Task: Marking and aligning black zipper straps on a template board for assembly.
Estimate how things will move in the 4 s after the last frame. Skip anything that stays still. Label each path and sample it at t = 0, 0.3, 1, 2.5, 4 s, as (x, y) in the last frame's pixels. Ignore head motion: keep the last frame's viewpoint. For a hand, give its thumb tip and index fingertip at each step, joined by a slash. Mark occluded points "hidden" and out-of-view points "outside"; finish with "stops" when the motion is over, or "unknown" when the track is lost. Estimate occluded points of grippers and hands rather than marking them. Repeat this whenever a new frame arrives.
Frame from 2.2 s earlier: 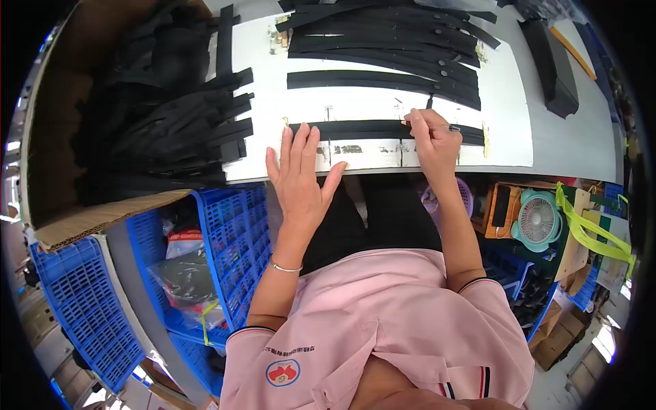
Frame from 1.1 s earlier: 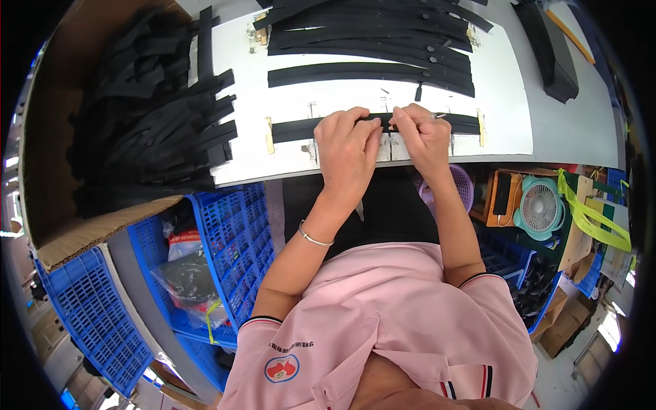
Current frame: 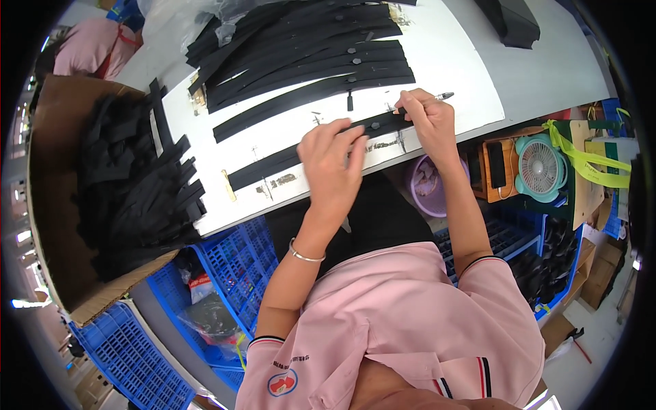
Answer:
marking pen: (428, 101) (422, 103) (417, 108) (440, 104) (445, 138)
black zipper strap: (326, 145) (326, 145) (325, 145) (307, 96) (307, 96)
left hand: (361, 141)/(359, 132) (384, 130)/(385, 121) (385, 130)/(385, 123) (202, 187)/(196, 184) (295, 191)/(257, 167)
right hand: (402, 96)/(396, 107) (396, 99)/(393, 107) (394, 109)/(398, 119) (415, 93)/(405, 91) (429, 121)/(424, 102)

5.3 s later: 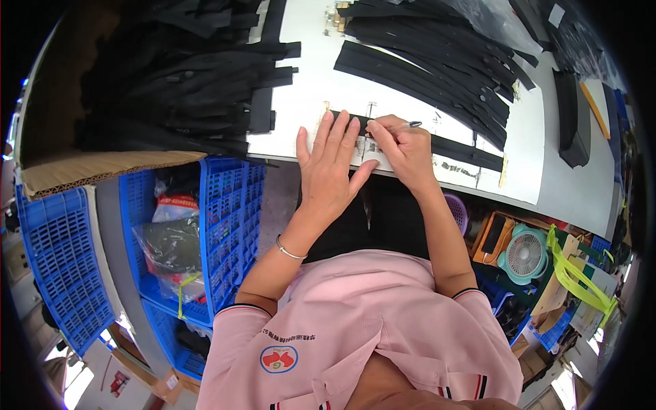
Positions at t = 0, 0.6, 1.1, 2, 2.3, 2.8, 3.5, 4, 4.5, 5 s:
marking pen: (400, 126) (462, 140) (458, 138) (506, 158) (500, 158) (494, 157) (510, 172) (486, 134) (393, 160) (468, 174)
black zipper strap: (426, 142) (417, 140) (416, 142) (411, 141) (404, 140) (408, 140) (411, 140) (415, 85) (429, 85) (429, 85)
black zipper strap: (269, 56) (269, 56) (269, 56) (269, 56) (269, 56) (269, 56) (269, 56) (272, 38) (326, 60) (399, 126)
left hand: (370, 163)/(355, 122) (365, 162)/(350, 124) (416, 177)/(419, 145) (410, 174)/(412, 146) (440, 171)/(446, 153) (464, 163)/(468, 158) (405, 133)/(404, 118) (260, 104)/(248, 87) (326, 120)/(313, 98) (390, 144)/(398, 118)
right hand: (372, 126)/(372, 132) (445, 130)/(436, 135) (440, 127)/(435, 132) (494, 145)/(483, 150) (488, 146)/(478, 150) (483, 146)/(476, 151) (492, 153)/(487, 148) (465, 125)/(481, 111) (373, 143)/(382, 124) (454, 167)/(454, 150)

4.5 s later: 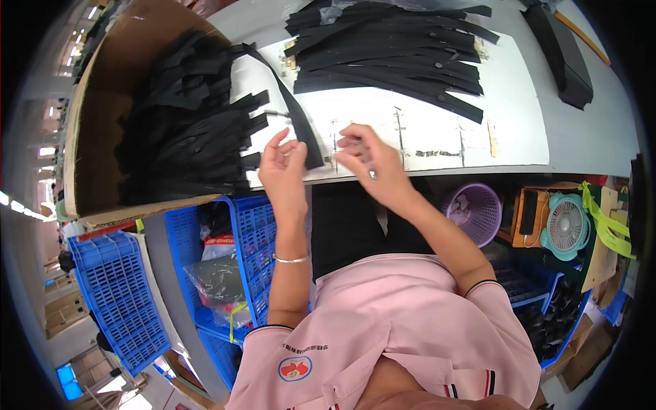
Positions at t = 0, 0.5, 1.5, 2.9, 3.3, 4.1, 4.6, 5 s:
marking pen: (366, 164) (455, 155) (488, 171) (375, 130) (368, 137) (434, 126) (428, 131) (450, 133)
black zipper strap: (287, 97) (367, 132) (396, 139) (391, 139) (393, 139) stops
left hand: (304, 146)/(290, 131) (365, 150)/(364, 124) (359, 178)/(335, 144) (359, 179)/(335, 146) (359, 179)/(335, 145) (393, 185)/(369, 141) (401, 178)/(389, 145) (396, 176)/(387, 146)
right hand: (342, 154)/(347, 135) (439, 153)/(432, 135) (477, 158)/(483, 141) (349, 136)/(350, 137) (345, 144)/(350, 149) (413, 123)/(411, 128) (407, 134)/(411, 143) (425, 132)/(422, 141)

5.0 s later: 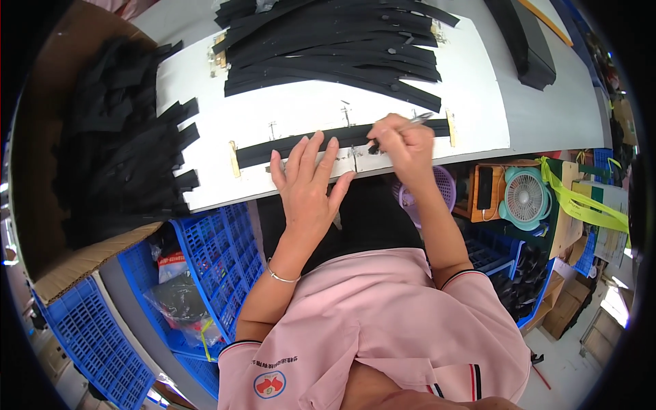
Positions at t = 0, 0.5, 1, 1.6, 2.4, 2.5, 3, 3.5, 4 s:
marking pen: (406, 126) (449, 118) (439, 121) (435, 121) (459, 123) (456, 123) (425, 114) (430, 107) (401, 125)
black zipper strap: (344, 137) (341, 139) (340, 138) (338, 138) (331, 52) stops
left hand: (347, 176)/(335, 144) (385, 155)/(383, 133) (403, 136)/(405, 127) (394, 137)/(403, 122) (308, 117)/(313, 90) (250, 157)/(253, 131) (179, 183)/(177, 169) (190, 143)/(188, 140) (354, 116)/(356, 111)
right hand: (377, 127)/(374, 136) (429, 110)/(421, 116) (421, 113)/(416, 117) (421, 123)/(418, 129) (439, 114)/(428, 117) (438, 112)/(428, 115) (412, 110)/(409, 114) (417, 101)/(413, 99) (380, 131)/(389, 105)

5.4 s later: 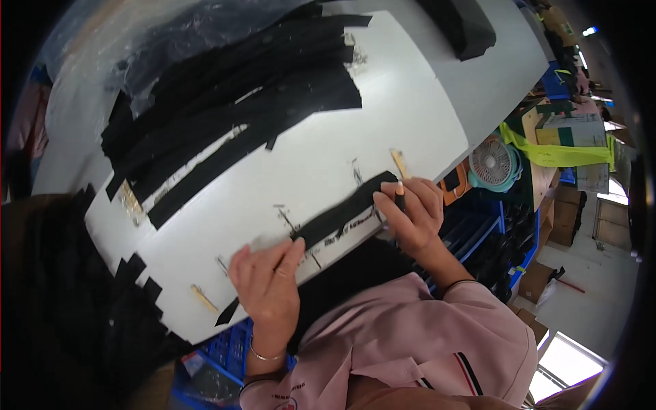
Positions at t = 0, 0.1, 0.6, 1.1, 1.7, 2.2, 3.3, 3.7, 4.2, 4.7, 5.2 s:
marking pen: (401, 200) (385, 198) (399, 201) (406, 190) (372, 236) (262, 243) (283, 248) (335, 196) (329, 203) (324, 207) (404, 161)
black zipper strap: (313, 232) (297, 225) (286, 211) (294, 203) (294, 215) (299, 213) (294, 213) stops
left hand: (289, 262)/(298, 243) (276, 262)/(285, 244) (292, 271)/(262, 250) (279, 279)/(234, 265) (281, 282)/(240, 270) (283, 282)/(235, 271) (283, 282)/(234, 270) (289, 283)/(233, 271) (331, 264)/(290, 240) (326, 262)/(289, 239) (319, 262)/(286, 242)
right hand: (382, 204)/(373, 195) (378, 205)/(370, 196) (385, 190)/(381, 179) (391, 183)/(387, 173) (332, 223)/(317, 204) (239, 256)/(238, 252) (256, 264)/(260, 265) (305, 201)/(306, 205) (298, 210)/(299, 209) (300, 219)/(307, 222) (378, 159)/(370, 168)

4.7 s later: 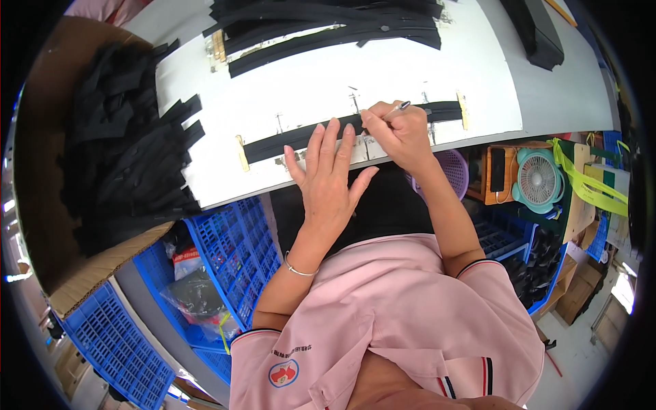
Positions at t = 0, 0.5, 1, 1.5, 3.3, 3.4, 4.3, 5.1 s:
marking pen: (390, 114) (467, 104) (453, 104) (452, 107) (470, 106) (467, 108) (384, 160) (468, 131)
black zipper strap: (351, 125) (356, 124) (347, 129) (344, 128) (343, 78) stops
black zipper strap: hidden hidden hidden hidden hidden hidden (264, 141) (356, 122)
left hand: (371, 172)/(348, 131) (365, 172)/(343, 133) (415, 124)/(413, 112) (410, 121)/(412, 110) (196, 139)/(194, 129) (191, 137)/(191, 135) (337, 141)/(340, 123) (297, 171)/(278, 146)
right hand: (365, 115)/(369, 123) (446, 92)/(437, 101) (430, 95)/(425, 101) (430, 97)/(426, 104) (457, 95)/(446, 99) (452, 94)/(441, 98) (374, 149)/(370, 129) (447, 134)/(457, 111)

